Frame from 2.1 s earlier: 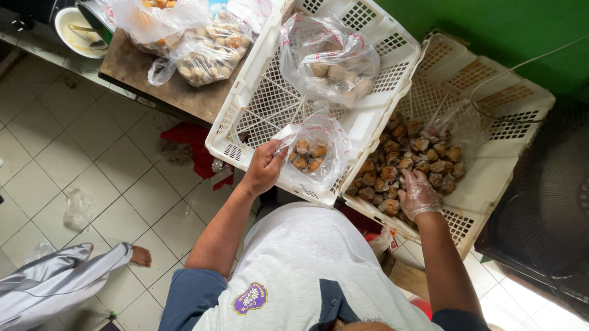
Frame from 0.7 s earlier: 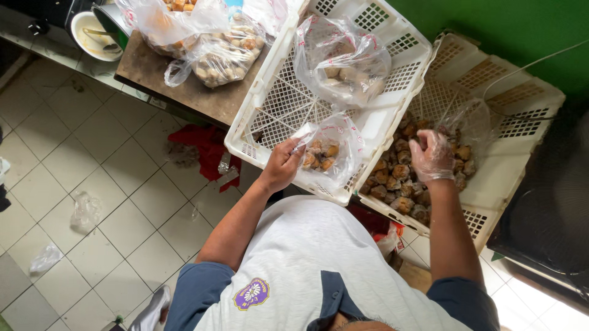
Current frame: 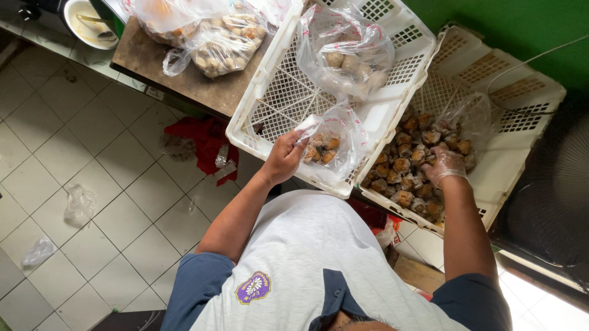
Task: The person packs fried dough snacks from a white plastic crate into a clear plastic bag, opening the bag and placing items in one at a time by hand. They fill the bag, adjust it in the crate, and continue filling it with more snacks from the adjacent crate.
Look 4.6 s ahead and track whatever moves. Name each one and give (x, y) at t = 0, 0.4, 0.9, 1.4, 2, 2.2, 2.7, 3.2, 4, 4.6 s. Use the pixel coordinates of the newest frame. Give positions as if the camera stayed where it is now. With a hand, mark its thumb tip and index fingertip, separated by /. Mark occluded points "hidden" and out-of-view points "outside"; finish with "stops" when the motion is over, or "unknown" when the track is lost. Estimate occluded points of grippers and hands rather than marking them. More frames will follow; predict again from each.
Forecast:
fried dough snack: hidden hidden (429, 165) (324, 144) hidden hidden hidden hidden hidden hidden
right hand: (422, 166)/(433, 147) (421, 166)/(433, 148) (426, 162)/(432, 153) (324, 150)/(325, 145) (420, 146)/(430, 135) (423, 145)/(435, 133) (421, 140)/(433, 127) (439, 136)/(439, 128) (304, 153)/(304, 147) (316, 157)/(312, 136)

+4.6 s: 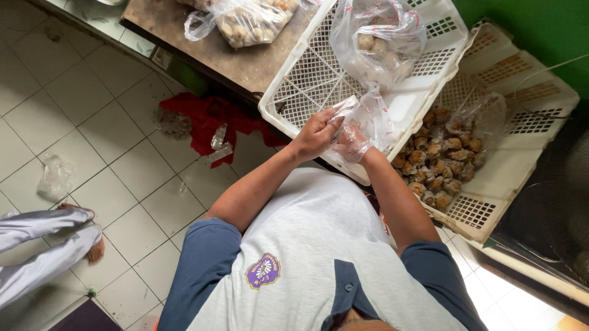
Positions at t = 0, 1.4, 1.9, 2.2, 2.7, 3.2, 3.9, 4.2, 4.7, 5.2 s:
clear plastic bag with red print: (364, 127) (348, 136) (346, 134) (350, 133) stops
fried dough snack: hidden hidden hidden hidden hidden hidden (449, 113) (350, 134) hidden hidden
left hand: (342, 121)/(350, 119) (309, 118)/(319, 104) (310, 120)/(319, 108) (315, 120)/(325, 118) (325, 120)/(333, 116) (315, 124)/(324, 114) (317, 125)/(326, 111) stops
right hand: (330, 144)/(327, 122) (417, 160)/(418, 155) (417, 111)/(421, 100) (428, 133)/(434, 119) (419, 108)/(423, 104) (444, 106)/(446, 112) (451, 100)/(457, 90) (341, 145)/(341, 127) (421, 104)/(437, 87) (413, 126)/(421, 115)

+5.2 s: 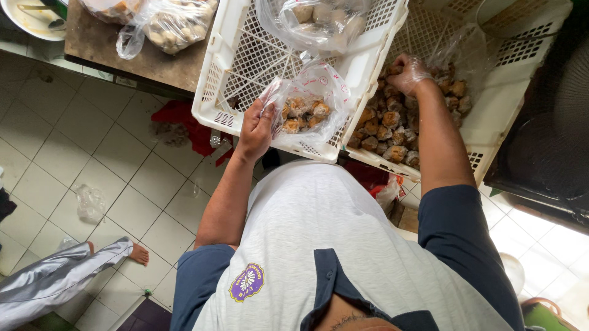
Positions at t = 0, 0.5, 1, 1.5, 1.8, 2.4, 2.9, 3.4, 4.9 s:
fried dough snack: (394, 71) (381, 90) hidden hidden hidden hidden hidden hidden hidden
fried dough snack: hidden hidden hidden (393, 57) (361, 74) (322, 97) (322, 97) hidden hidden
fried dough snack: hidden hidden hidden hidden hidden hidden (384, 84) (318, 104) hidden
right hand: (387, 80)/(395, 66) (384, 88)/(381, 78) (388, 65)/(397, 52) (382, 58)/(389, 48) (347, 75)/(346, 69) (386, 91)/(397, 66) (385, 95)/(391, 76) (319, 118)/(313, 95) (334, 113)/(328, 99)

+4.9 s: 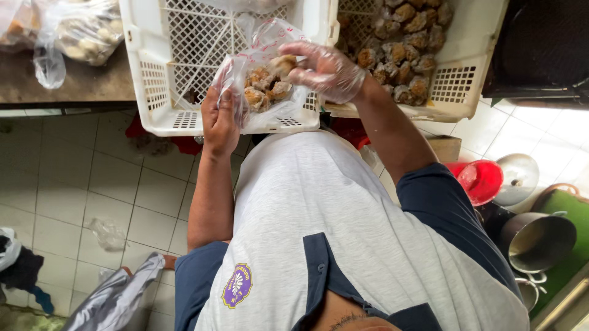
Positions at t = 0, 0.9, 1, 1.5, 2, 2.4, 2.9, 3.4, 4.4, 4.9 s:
clear plastic bag with red print: (267, 81) (268, 70) (269, 71) (263, 76) (266, 75) (269, 71) (271, 70) (273, 68) (269, 69) (267, 75)
fried dough snack: hidden outside outside (267, 71) hidden hidden hidden hidden hidden hidden
fried dough snack: hidden hidden hidden hidden hidden hidden hidden hidden outside (257, 76)
left hand: (228, 90)/(230, 68) (225, 84)/(229, 65) (225, 85)/(228, 64) (216, 92)/(218, 69) (215, 90)/(217, 68) (225, 85)/(228, 62) (234, 83)/(236, 60) (232, 82)/(235, 59) (226, 82)/(228, 60) (222, 90)/(226, 65)
right hand: (298, 69)/(286, 55) outside outside (291, 65)/(283, 50) outside outside (325, 36)/(316, 17) (354, 10)/outside outside (261, 97)/(245, 68)

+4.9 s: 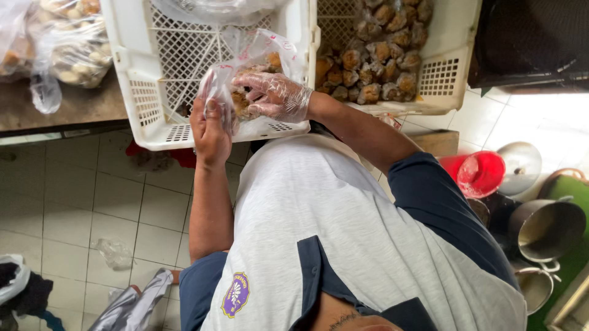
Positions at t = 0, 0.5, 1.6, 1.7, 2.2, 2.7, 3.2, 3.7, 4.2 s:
fried dough snack: hidden hidden hidden hidden hidden hidden hidden (356, 15) (242, 76)
left hand: (212, 101)/(214, 77) (212, 99)/(215, 78) (226, 91)/(227, 65) (228, 92)/(229, 66) (225, 86)/(226, 62) (205, 94)/(206, 73) (202, 98)/(203, 75) (216, 96)/(217, 74) (210, 77)/(216, 58)

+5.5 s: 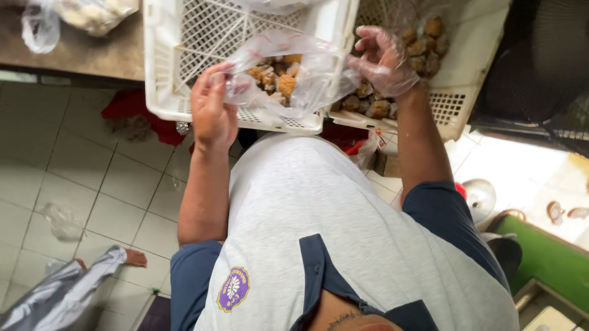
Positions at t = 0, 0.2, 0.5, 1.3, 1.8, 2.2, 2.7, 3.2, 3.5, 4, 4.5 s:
clear plastic bag with red print: (283, 75) (282, 74) (267, 71) (266, 71) (262, 77) (259, 76) (267, 76) (265, 78) (263, 76) (263, 71) (266, 78)
fried dough snack: hidden hidden hidden hidden (363, 73) (302, 91) hidden hidden hidden hidden hidden
fried dough snack: hidden hidden hidden hidden hidden hidden hidden (343, 63) (387, 31) hidden hidden
left hand: (220, 76)/(230, 67) (214, 81)/(222, 75) (212, 77)/(218, 72) (238, 90)/(225, 62) (213, 84)/(212, 64) (213, 90)/(210, 64) (211, 93)/(211, 70) (210, 91)/(209, 67) (218, 90)/(219, 67) (214, 90)/(212, 63) (212, 90)/(210, 63)
right hand: (354, 63)/(359, 37) (400, 21)/(406, 8) (396, 46)/(397, 28) (273, 93)/(266, 65) (360, 81)/(362, 60) (302, 98)/(289, 88) (365, 48)/(367, 37) (344, 75)/(347, 52) (392, 30)/(385, 16) (264, 102)/(257, 78) (362, 71)/(361, 60)

